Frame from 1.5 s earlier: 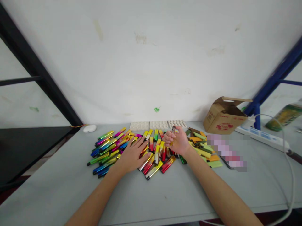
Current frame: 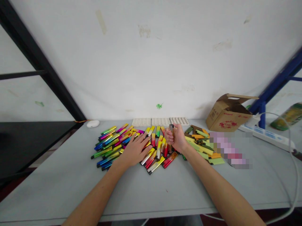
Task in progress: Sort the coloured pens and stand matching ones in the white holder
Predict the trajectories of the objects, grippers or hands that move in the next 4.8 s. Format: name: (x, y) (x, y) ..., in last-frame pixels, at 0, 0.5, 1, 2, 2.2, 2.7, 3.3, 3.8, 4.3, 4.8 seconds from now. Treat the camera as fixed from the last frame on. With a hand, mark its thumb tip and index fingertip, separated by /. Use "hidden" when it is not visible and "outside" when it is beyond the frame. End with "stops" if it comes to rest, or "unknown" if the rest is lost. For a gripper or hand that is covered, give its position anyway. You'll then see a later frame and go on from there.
gold and silver lighter-shaped pen: (171, 132) (170, 133) (170, 132) (170, 132) (167, 133) (171, 133) (159, 140) stops
left hand: (151, 147)/(151, 139) (151, 147)/(152, 138) (151, 147)/(152, 138) (150, 147)/(151, 138) (150, 144)/(151, 137) (150, 139)/(152, 137) (156, 137)/(154, 137) (156, 137)/(155, 139) (155, 136)/(155, 141) (153, 134)/(152, 134)
right hand: (171, 124)/(172, 134) (169, 125)/(170, 134) (170, 124)/(171, 133) (171, 125)/(172, 135) (171, 123)/(166, 133) (171, 129)/(174, 138) (158, 133)/(158, 141) (158, 133)/(157, 142) (157, 133)/(156, 143) (158, 131)/(157, 140)

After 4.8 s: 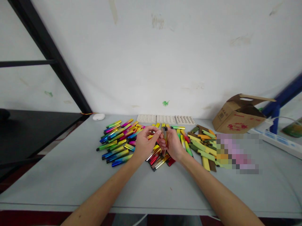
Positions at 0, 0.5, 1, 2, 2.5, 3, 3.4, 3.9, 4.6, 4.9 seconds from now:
gold and silver lighter-shaped pen: (166, 136) (179, 129) (176, 131) (178, 127) (179, 127) (184, 119) (178, 114) (173, 112) stops
left hand: (159, 131)/(158, 130) (151, 132)/(153, 131) (152, 133)/(154, 134) (152, 133)/(154, 135) (152, 133)/(154, 135) (153, 134)/(155, 136) (154, 136)/(156, 138) (155, 137)/(157, 140) stops
right hand: (165, 128)/(163, 137) (178, 121)/(180, 132) (176, 124)/(176, 132) (180, 123)/(174, 125) (177, 130)/(176, 126) (180, 119)/(178, 118) (176, 114)/(176, 114) (172, 111)/(173, 112) (173, 111)/(174, 113) (173, 112)/(174, 115)

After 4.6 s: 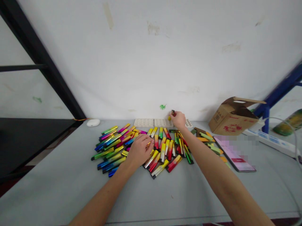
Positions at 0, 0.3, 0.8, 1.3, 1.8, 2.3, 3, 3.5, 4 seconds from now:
gold and silver lighter-shaped pen: (163, 152) (163, 152) (163, 152) (163, 152) (163, 152) (162, 152) (169, 133) (177, 134) (175, 135)
left hand: (153, 141)/(154, 145) (153, 141)/(154, 146) (152, 141)/(153, 144) (152, 141)/(154, 145) (151, 143)/(154, 141) (152, 143)/(154, 142) (149, 137)/(152, 138) stops
right hand: (170, 114)/(172, 116) (170, 115)/(172, 118) (172, 116)/(173, 116) (174, 120)/(175, 116) (173, 140)/(163, 138) (166, 153)/(159, 155) (168, 135)/(168, 132) (173, 133)/(172, 132) (179, 125)/(167, 131)

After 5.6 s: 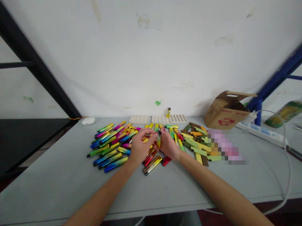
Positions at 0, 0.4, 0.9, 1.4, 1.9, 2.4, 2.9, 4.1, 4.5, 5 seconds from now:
gold and silver lighter-shaped pen: (159, 139) (159, 140) (158, 140) (171, 130) (171, 130) (176, 128) (171, 131) (169, 130) (173, 127) (179, 117)
left hand: (156, 135)/(155, 134) (158, 136)/(156, 137) (157, 135)/(156, 137) (145, 128)/(148, 132) (143, 130)/(148, 132) (144, 131)/(148, 134) (145, 132)/(149, 134) (146, 133)/(150, 135) (145, 133)/(149, 138) (148, 136)/(151, 140)
right hand: (158, 129)/(156, 138) (158, 130)/(156, 140) (157, 129)/(154, 140) (175, 119)/(172, 132) (174, 118)/(170, 131) (175, 119)/(175, 129) (171, 123)/(172, 131) (167, 132)/(167, 130) (166, 128)/(171, 129) (173, 119)/(176, 123)

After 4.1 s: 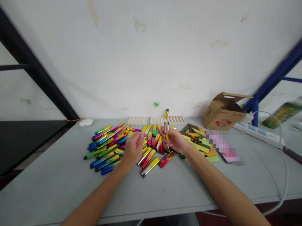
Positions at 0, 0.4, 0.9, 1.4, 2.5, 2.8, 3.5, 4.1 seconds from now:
gold and silver lighter-shaped pen: (167, 132) (170, 129) (176, 119) (164, 113) stops
left hand: (143, 134)/(148, 137) (143, 135)/(147, 139) (146, 137)/(148, 142) (147, 139)/(150, 142) stops
right hand: (165, 133)/(165, 131) (164, 129)/(168, 131) (171, 121)/(174, 125) (161, 113)/(166, 114) (162, 113)/(164, 112) stops

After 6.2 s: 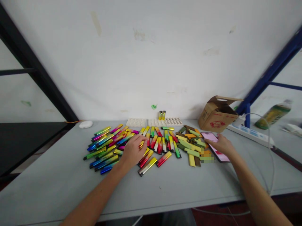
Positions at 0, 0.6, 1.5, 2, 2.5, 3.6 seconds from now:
gold and silver lighter-shaped pen: (171, 143) (171, 143) (171, 143) (172, 145) (173, 146) (174, 134)
right hand: (205, 138)/(216, 135) (204, 138)/(217, 137) (205, 137)/(218, 135) (170, 137)/(159, 134) (180, 143)/(170, 146) (172, 132)/(168, 129)

